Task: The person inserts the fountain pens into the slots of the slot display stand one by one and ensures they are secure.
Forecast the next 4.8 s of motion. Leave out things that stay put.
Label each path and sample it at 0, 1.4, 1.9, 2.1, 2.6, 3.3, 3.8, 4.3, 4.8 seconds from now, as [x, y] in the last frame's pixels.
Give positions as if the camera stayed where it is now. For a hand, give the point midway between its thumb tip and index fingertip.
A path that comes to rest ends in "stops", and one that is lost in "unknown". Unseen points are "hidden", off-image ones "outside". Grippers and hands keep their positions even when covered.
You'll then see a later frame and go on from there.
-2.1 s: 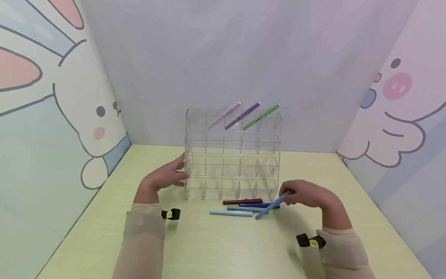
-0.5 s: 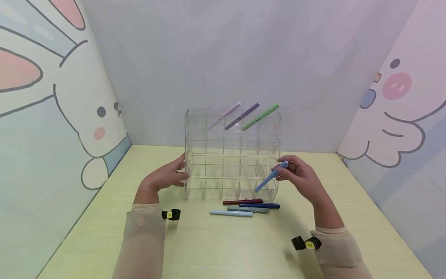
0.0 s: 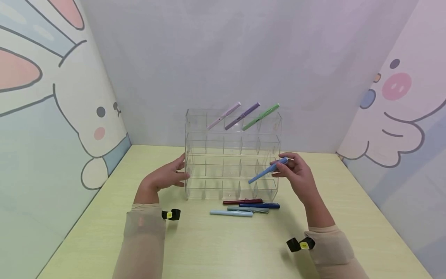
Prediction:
medium blue fountain pen: [268, 170] [256, 134] [245, 124] [242, 126] [236, 131] [226, 137] [224, 140] stops
right hand: [280, 162] [275, 124] [260, 113] [255, 115] [249, 120] [237, 128] [235, 132] [247, 126] [277, 131]

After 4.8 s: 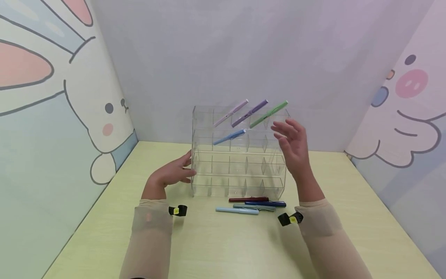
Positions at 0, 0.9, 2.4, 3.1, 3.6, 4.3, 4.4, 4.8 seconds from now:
navy blue fountain pen: [266, 204] [266, 204] [266, 204] [266, 204] [263, 195] [265, 173] [267, 173] [274, 159]
right hand: [285, 129] [308, 146] [282, 214] [283, 213] [272, 192] [276, 166] [278, 163] [288, 152]

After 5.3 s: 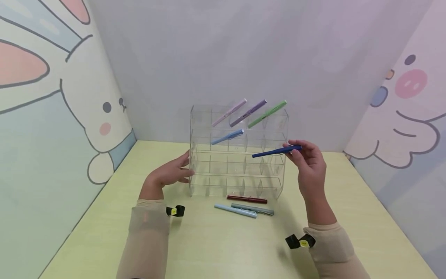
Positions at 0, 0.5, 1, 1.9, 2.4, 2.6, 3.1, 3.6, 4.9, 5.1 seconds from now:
navy blue fountain pen: [277, 152] [280, 138] [267, 128] [251, 136] [248, 138] stops
right hand: [298, 147] [302, 132] [285, 119] [268, 128] [262, 129] [261, 129] [261, 129] [269, 129] [294, 148] [285, 156]

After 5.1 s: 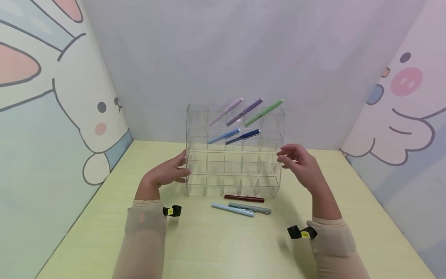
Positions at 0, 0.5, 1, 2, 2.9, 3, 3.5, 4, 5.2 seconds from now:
gray-green fountain pen: [249, 208] [249, 208] [249, 208] [250, 200] [268, 167] [272, 163] [283, 152] [290, 146] [280, 133]
right hand: [282, 155] [269, 196] [268, 213] [266, 201] [278, 155] [284, 150] [302, 140] [315, 138] [299, 126]

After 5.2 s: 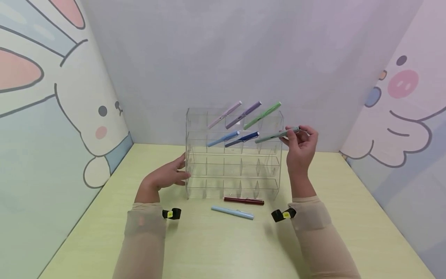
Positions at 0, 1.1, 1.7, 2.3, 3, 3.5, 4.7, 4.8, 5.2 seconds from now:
gray-green fountain pen: [278, 136] [261, 140] stops
right hand: [297, 128] [279, 134] [284, 130] [303, 135] [300, 143] [273, 168] [257, 206] [257, 208] [262, 213]

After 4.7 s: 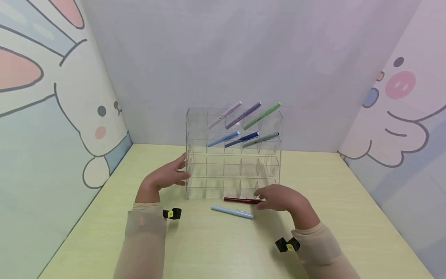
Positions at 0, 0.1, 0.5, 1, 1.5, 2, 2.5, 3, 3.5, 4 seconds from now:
dark red fountain pen: [244, 201] [244, 201] [245, 204] [245, 205] [246, 204] [246, 195] [247, 188] [251, 172] [242, 153] [235, 154]
right hand: [257, 206] [257, 207] [262, 213] [263, 212] [264, 214] [257, 197] [252, 184] [260, 162] [257, 145] [248, 147]

